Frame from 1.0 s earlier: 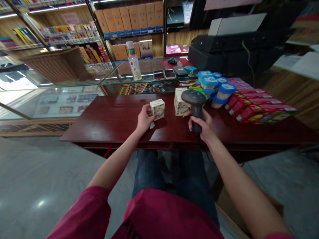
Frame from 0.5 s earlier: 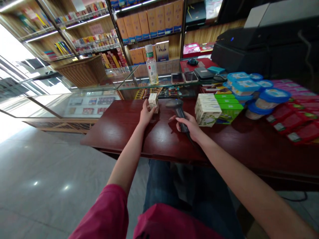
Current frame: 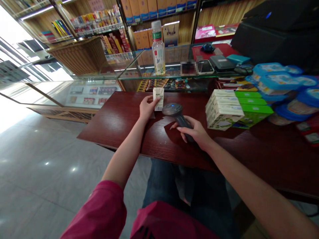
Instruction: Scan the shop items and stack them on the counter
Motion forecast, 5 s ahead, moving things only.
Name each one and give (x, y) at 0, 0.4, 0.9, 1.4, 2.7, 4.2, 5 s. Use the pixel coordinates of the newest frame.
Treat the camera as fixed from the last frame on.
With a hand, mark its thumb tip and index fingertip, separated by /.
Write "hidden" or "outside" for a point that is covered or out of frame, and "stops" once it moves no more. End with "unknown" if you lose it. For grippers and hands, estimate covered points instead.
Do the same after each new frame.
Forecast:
gray handheld barcode scanner: (178, 118) (177, 117) (182, 115) (168, 104) (255, 127) (180, 113) (177, 114)
small cream-white carton: (159, 99) (156, 99) (156, 103) (129, 89) (128, 86) stops
small cream-white carton: (225, 118) (225, 118) (225, 118) (225, 118) (224, 118) (164, 94) (160, 95)
left hand: (160, 99)/(156, 97) (158, 98)/(152, 98) (157, 111)/(153, 99) (135, 94)/(125, 90) (214, 119)/(207, 109) (166, 101)/(163, 93) (162, 100)/(157, 94)
right hand: (176, 128)/(177, 122) (175, 130)/(175, 122) (179, 122)/(179, 121) (161, 111)/(163, 109) (229, 141)/(239, 133) (181, 127)/(179, 115) (180, 129)/(178, 115)

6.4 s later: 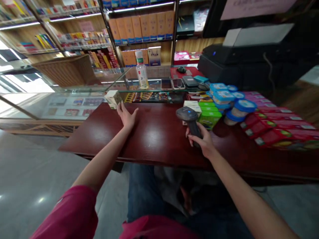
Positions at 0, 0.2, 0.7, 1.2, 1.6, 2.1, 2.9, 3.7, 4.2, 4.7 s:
gray handheld barcode scanner: (190, 121) (207, 119) (206, 118) (172, 113) (164, 121) (165, 123) (170, 120) (189, 117) (202, 115) (185, 116)
small cream-white carton: (193, 111) (193, 111) (176, 118) (152, 105) (152, 106) (149, 105) (113, 109) (110, 104) stops
small cream-white carton: (191, 106) (191, 106) (191, 106) (191, 106) (191, 106) (191, 106) (191, 106) (191, 106) (191, 106) (153, 105)
left hand: (139, 110)/(125, 101) (179, 116)/(173, 101) (176, 122)/(175, 111) (152, 104)/(148, 97) (154, 110)/(153, 101) (151, 103)/(149, 105) (119, 110)/(108, 110) (123, 107)/(98, 104) (188, 111)/(179, 95) (157, 109)/(150, 104)
right hand: (186, 133)/(189, 126) (198, 131)/(204, 125) (198, 129)/(203, 123) (170, 122)/(171, 117) (169, 132)/(167, 123) (168, 135)/(167, 124) (170, 128)/(170, 124) unknown

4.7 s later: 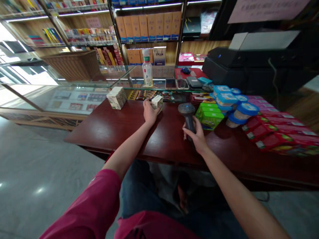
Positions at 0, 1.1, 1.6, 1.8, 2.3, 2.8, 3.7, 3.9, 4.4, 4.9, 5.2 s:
gray handheld barcode scanner: (188, 116) (171, 120) (173, 120) (175, 119) (166, 111) (168, 112) (241, 136) (210, 123) (179, 118) stops
small cream-white carton: (157, 103) (155, 105) (152, 105) (138, 103) (111, 105) stops
bright green box: (210, 119) (210, 119) (210, 119) (210, 119) (210, 119) (210, 119) (202, 122) (174, 117) (153, 108) (152, 108) (153, 110)
left hand: (160, 107)/(154, 103) (157, 106)/(154, 107) (154, 108)/(150, 104) (142, 107)/(134, 102) (117, 109)/(106, 106) (120, 109)/(102, 104) (197, 125)/(205, 117) (166, 119)/(170, 113) (149, 112)/(148, 106) (148, 110)/(148, 102) (153, 110)/(155, 104)
right hand: (182, 128)/(189, 115) (170, 132)/(173, 126) (171, 130)/(174, 127) (172, 127)/(174, 126) (162, 115)/(163, 115) (165, 119)/(165, 116) (231, 145)/(232, 139) (205, 133)/(204, 128) (176, 127)/(175, 124) stops

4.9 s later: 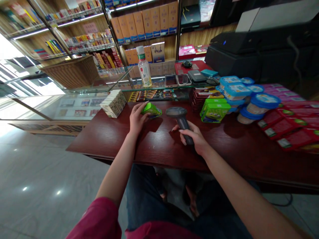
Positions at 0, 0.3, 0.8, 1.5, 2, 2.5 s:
gray handheld barcode scanner: (181, 120) (181, 122) (178, 121) (150, 124) (157, 122) (239, 128)
bright green box: (152, 110) (153, 112) (149, 112) (100, 113) (102, 115) (104, 116)
left hand: (148, 112)/(147, 103) (153, 112)/(154, 105) (154, 115)/(149, 106) (108, 118)/(102, 108) (110, 118)/(99, 106) (196, 122)/(205, 104)
right hand: (179, 130)/(178, 126) (179, 130)/(178, 126) (176, 129)/(175, 124) (148, 131)/(147, 128) (155, 130)/(156, 127) (222, 139)/(229, 128)

